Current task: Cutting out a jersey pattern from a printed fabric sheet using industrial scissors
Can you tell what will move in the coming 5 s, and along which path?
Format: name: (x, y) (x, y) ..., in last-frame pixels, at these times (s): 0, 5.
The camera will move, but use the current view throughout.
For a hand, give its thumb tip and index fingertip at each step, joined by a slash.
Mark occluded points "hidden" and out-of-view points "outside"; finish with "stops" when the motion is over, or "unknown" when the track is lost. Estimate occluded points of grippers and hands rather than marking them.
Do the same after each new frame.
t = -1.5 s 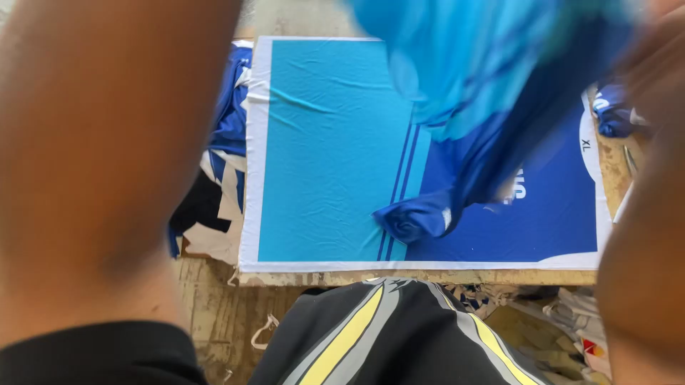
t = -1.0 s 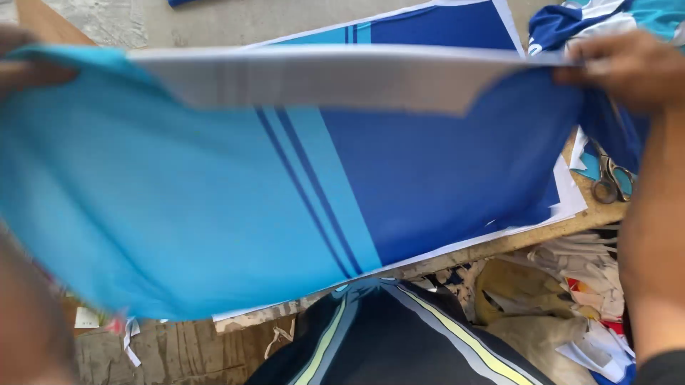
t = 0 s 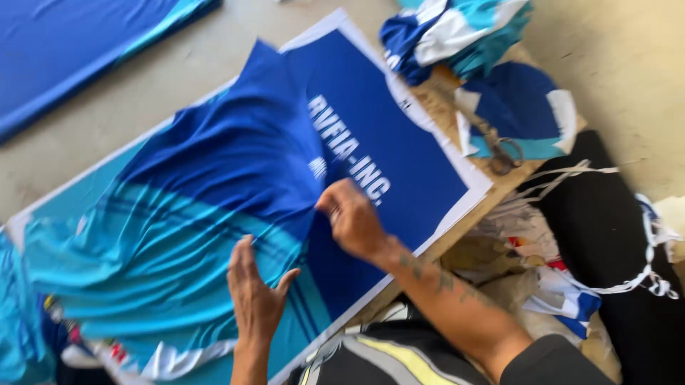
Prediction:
blue and turquoise jersey panel printed MEMBER: (209, 209) (446, 41)
blue and turquoise jersey panel printed BVFIA-INC.: (455, 34) (185, 216)
left hand: (291, 269)/(247, 241) outside
right hand: (327, 201)/(327, 206) (304, 198)/(296, 164)

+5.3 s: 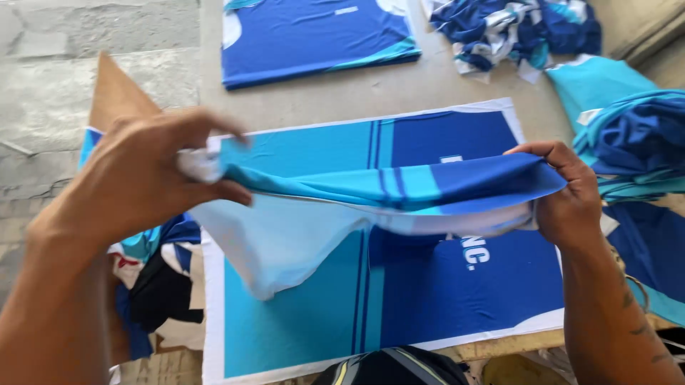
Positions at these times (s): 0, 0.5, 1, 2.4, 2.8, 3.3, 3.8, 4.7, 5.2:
blue and turquoise jersey panel printed BVFIA-INC.: (364, 203) (357, 127) (345, 188) (347, 208) (346, 208) (349, 214) (354, 213) (347, 250) (348, 256)
left hand: (245, 210)/(243, 142) (155, 35)/(130, 7) (168, 286)/(163, 284) (251, 327)/(239, 318) (251, 328)/(234, 316) (253, 333)/(232, 322) (266, 327)/(248, 314) (229, 357)/(212, 353) (227, 361)/(208, 356)

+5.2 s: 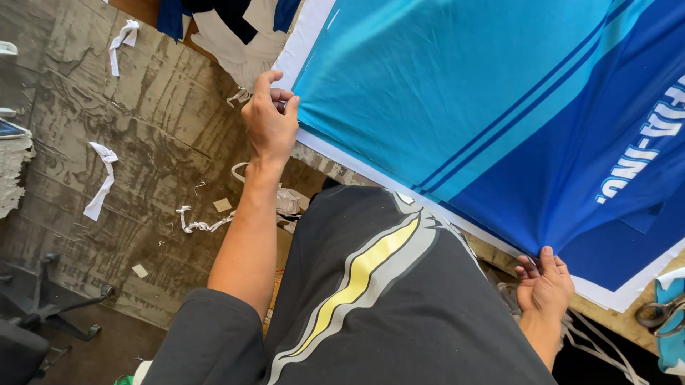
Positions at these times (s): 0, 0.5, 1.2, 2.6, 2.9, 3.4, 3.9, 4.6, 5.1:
blue and turquoise jersey panel printed BVFIA-INC.: (503, 91) (497, 96) (547, 70) (582, 48) (557, 43) (564, 36) (571, 56) (524, 56) (537, 64)
left hand: (296, 98)/(282, 76) (297, 102)/(284, 80) (303, 54)/(296, 43) outside outside outside outside outside (493, 185)/(504, 175)
right hand: (546, 248)/(547, 257) (537, 246)/(541, 256) (580, 236)/(575, 247) outside (666, 63)/outside (662, 67)/(684, 76) (675, 64)/outside outside (649, 217)/(644, 252)

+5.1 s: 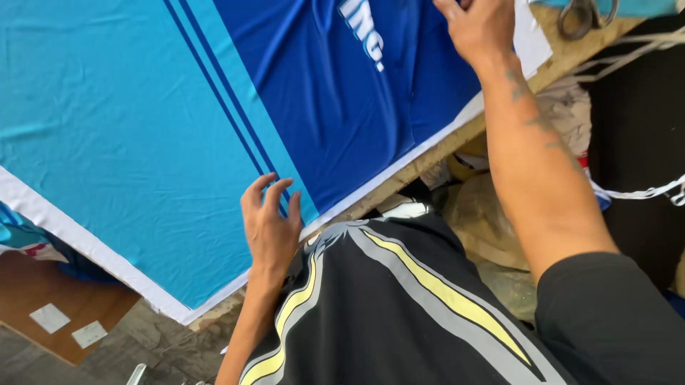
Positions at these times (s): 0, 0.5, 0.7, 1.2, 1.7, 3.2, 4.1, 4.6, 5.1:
blue and turquoise jersey panel printed BVFIA-INC.: (214, 75) (200, 61) (200, 68) (211, 76) (216, 67) (216, 81) (218, 72) (226, 77) (190, 50)
left hand: (297, 194)/(291, 181) (390, 160)/(391, 151) (394, 162)/(390, 166) outside outside outside outside outside (399, 62)/(408, 34)
right hand: outside/(471, 21) (504, 1)/(521, 11) (502, 28)/(517, 26) (494, 30)/(499, 25) (512, 26)/(518, 19) (499, 44)/(510, 33) (497, 45)/(518, 32) (507, 38)/(529, 24) (502, 40)/(529, 19)

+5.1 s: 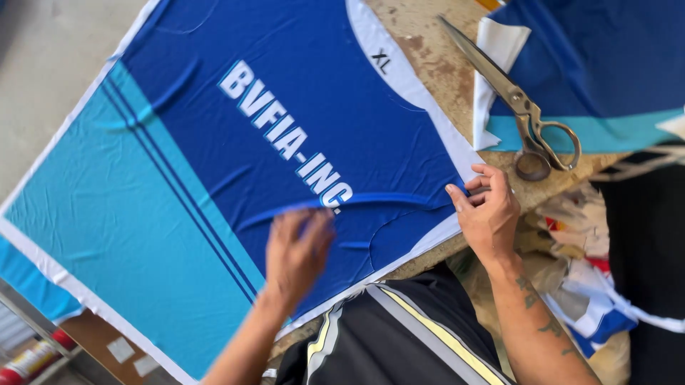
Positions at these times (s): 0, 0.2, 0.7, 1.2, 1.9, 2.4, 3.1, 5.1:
blue and turquoise jersey panel printed BVFIA-INC.: (193, 187) (194, 186) (223, 222) (223, 222) (223, 222) (171, 232) (370, 266) (370, 266)
left hand: (331, 227)/(332, 212) (335, 292)/(348, 269) (333, 312)/(339, 296) (310, 326)/(310, 314) (210, 376)/outside (180, 381)/outside (114, 271)/(76, 275) (99, 213)/(70, 208)
right hand: (449, 187)/(475, 169) (452, 177)/(475, 163) (433, 194)/(442, 183) (357, 229)/(371, 176) (322, 267)/(325, 218) (318, 267)/(315, 228) (256, 185)/(262, 125) (566, 157)/(579, 139)

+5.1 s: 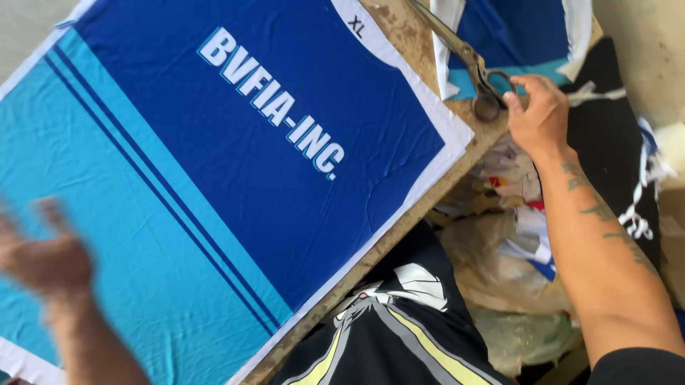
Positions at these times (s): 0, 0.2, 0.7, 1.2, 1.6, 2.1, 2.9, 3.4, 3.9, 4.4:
large metal tailor's scissors: (469, 59) (471, 62) (486, 42) (550, 68) (504, 101) (503, 101) (501, 99) (484, 107) (466, 113) (445, 113)
left hand: (43, 198)/outside (292, 195)/(279, 172) (462, 168)/(446, 154) (471, 153)/(446, 138) (470, 159)/(450, 141) (472, 159)/(450, 140) (472, 158)/(452, 140) (470, 155)/(453, 141) (432, 154)/(416, 160) (421, 159)/(404, 175)
right hand: (508, 95)/(514, 79) (493, 97)/(495, 71) (521, 78)/(529, 49) (606, 60)/(552, 61) (572, 93)/(521, 88) (569, 96)/(520, 90) (558, 96)/(512, 93) (544, 98)/(498, 98) (525, 108)/(482, 106) (505, 107)/(466, 106)

